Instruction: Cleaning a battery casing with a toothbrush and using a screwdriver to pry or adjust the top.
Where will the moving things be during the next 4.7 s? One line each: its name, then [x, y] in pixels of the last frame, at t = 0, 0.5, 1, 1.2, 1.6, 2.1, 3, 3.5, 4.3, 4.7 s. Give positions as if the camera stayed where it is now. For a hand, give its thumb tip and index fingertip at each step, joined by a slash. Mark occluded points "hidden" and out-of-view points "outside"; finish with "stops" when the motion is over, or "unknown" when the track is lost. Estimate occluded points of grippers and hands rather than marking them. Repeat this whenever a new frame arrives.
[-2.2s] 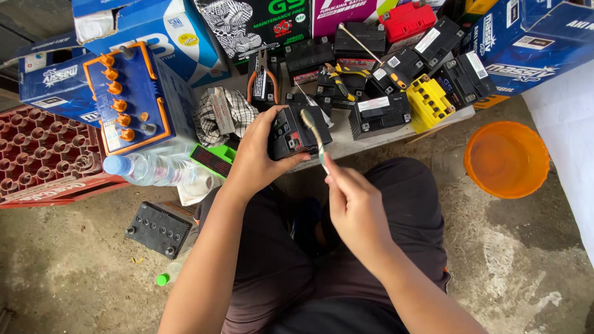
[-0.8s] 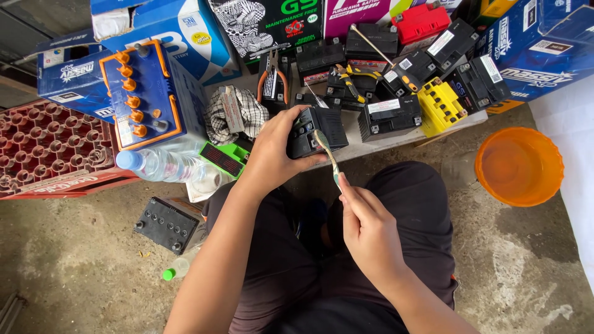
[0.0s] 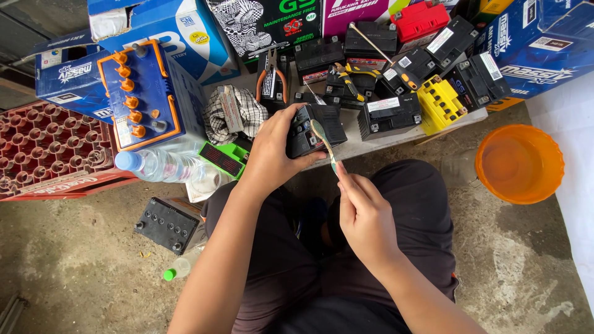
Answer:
green and white toothbrush: [331, 155] [336, 167] [335, 166] [332, 160] [331, 170] [337, 169] [348, 134] [358, 137] [350, 148] [345, 149]
left hand: [324, 161]/[301, 105] [323, 162]/[303, 105] [322, 161]/[303, 105] [323, 159]/[302, 104] [324, 158]/[305, 104] [317, 156]/[308, 103] [323, 162]/[310, 104] [321, 163]/[313, 107] [318, 167]/[301, 109] [313, 164]/[287, 112]
right hand: [341, 184]/[333, 162] [346, 199]/[338, 176] [344, 197]/[338, 174] [341, 190]/[334, 168] [346, 194]/[337, 175] [355, 204]/[346, 180] [395, 144]/[365, 138] [407, 149]/[381, 138] [359, 175]/[353, 153] [354, 180]/[349, 155]

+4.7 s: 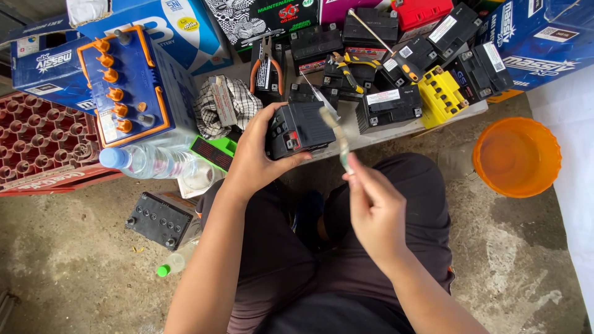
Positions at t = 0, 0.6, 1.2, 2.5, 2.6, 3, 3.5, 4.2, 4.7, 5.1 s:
small black battery: [301, 129] [286, 129] stops
green and white toothbrush: [343, 144] [324, 151] [294, 152] [331, 149] [317, 158] [315, 159] [331, 150] [306, 151] [323, 130] [321, 132]
left hand: [309, 158]/[281, 103] [302, 159]/[265, 108] stops
right hand: [352, 176]/[347, 150] [338, 180]/[327, 157] [318, 187]/[301, 163] [347, 181]/[335, 156] [333, 192]/[320, 168] [331, 192]/[319, 169] [343, 179]/[335, 156] [326, 184]/[311, 159] [340, 163]/[326, 135] [337, 165]/[323, 137]

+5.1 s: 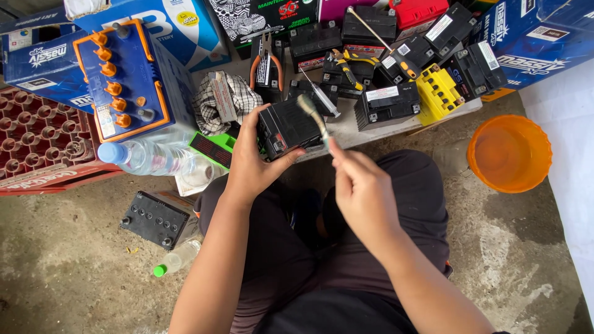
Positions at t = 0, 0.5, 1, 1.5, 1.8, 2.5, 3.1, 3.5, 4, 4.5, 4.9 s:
green and white toothbrush: [323, 130] [319, 139] [307, 140] [323, 129] [321, 134] [323, 139] [325, 135] [321, 139] [308, 165] [339, 157] [331, 153]
left hand: [304, 154]/[267, 105] [304, 153]/[265, 105] [304, 154]/[265, 106] [303, 153]/[266, 106] [303, 154]/[267, 105] [312, 152]/[276, 102] [301, 158]/[262, 111] [301, 156]/[259, 113] [301, 158]/[259, 100] [307, 153]/[283, 89] [317, 151]/[285, 98]
right hand: [339, 163]/[326, 135] [336, 174]/[322, 145] [323, 173]/[308, 146] [339, 158]/[326, 132] [338, 166]/[323, 140] [336, 169]/[325, 143] [339, 168]/[329, 142] [339, 173]/[327, 148] [328, 194]/[312, 171] [348, 184]/[343, 162] [339, 184]/[334, 161]

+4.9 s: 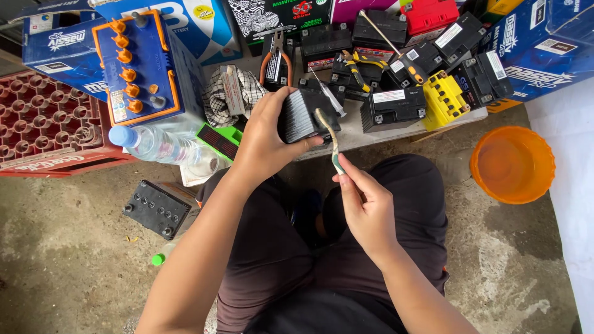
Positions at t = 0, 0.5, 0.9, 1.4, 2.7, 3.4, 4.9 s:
small black battery: [307, 116] [298, 120] stops
green and white toothbrush: [335, 146] [327, 142] [333, 144] [327, 144] [337, 144] [297, 160] [286, 150]
left hand: [322, 143]/[294, 89] [304, 151]/[273, 103] [301, 147]/[268, 105] [303, 148]/[274, 103] stops
right hand: [341, 176]/[338, 153] [336, 171]/[329, 146] [341, 173]/[333, 152] [337, 175]/[329, 152] [348, 173]/[339, 151] [315, 187]/[300, 166] [307, 177]/[291, 156]

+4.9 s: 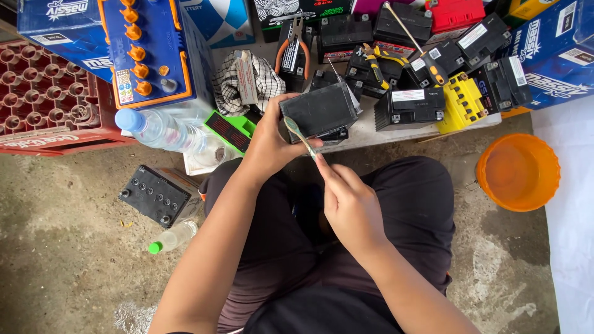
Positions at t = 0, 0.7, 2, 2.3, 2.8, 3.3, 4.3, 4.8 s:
green and white toothbrush: [309, 148] [307, 149] [316, 155] [347, 142] [335, 155] [360, 136] [322, 152] [313, 158]
right hand: [329, 177]/[315, 155] [327, 183]/[312, 158] [339, 193]/[323, 162] [363, 183]/[350, 151] [353, 191]/[341, 166] [373, 169]/[365, 144] [339, 188]/[328, 161] [331, 194]/[318, 168]

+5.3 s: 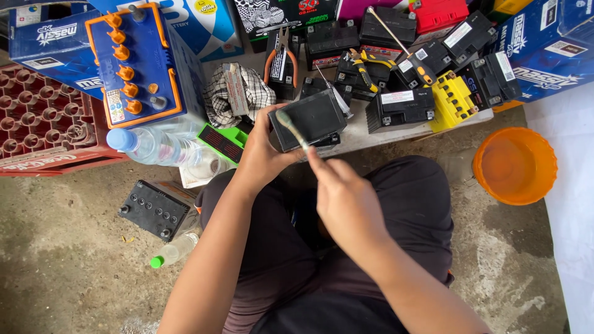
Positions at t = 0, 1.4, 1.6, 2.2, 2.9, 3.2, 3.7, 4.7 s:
green and white toothbrush: [301, 140] [350, 132] [343, 107] [315, 122] [313, 134] [303, 141] [302, 157] [345, 142]
right hand: [323, 180]/[306, 148] [365, 169]/[355, 142] [358, 148]/[347, 122] [332, 166]/[321, 135] [335, 174]/[320, 143] [321, 181]/[308, 149] [324, 196]/[308, 167] [360, 181]/[349, 154]

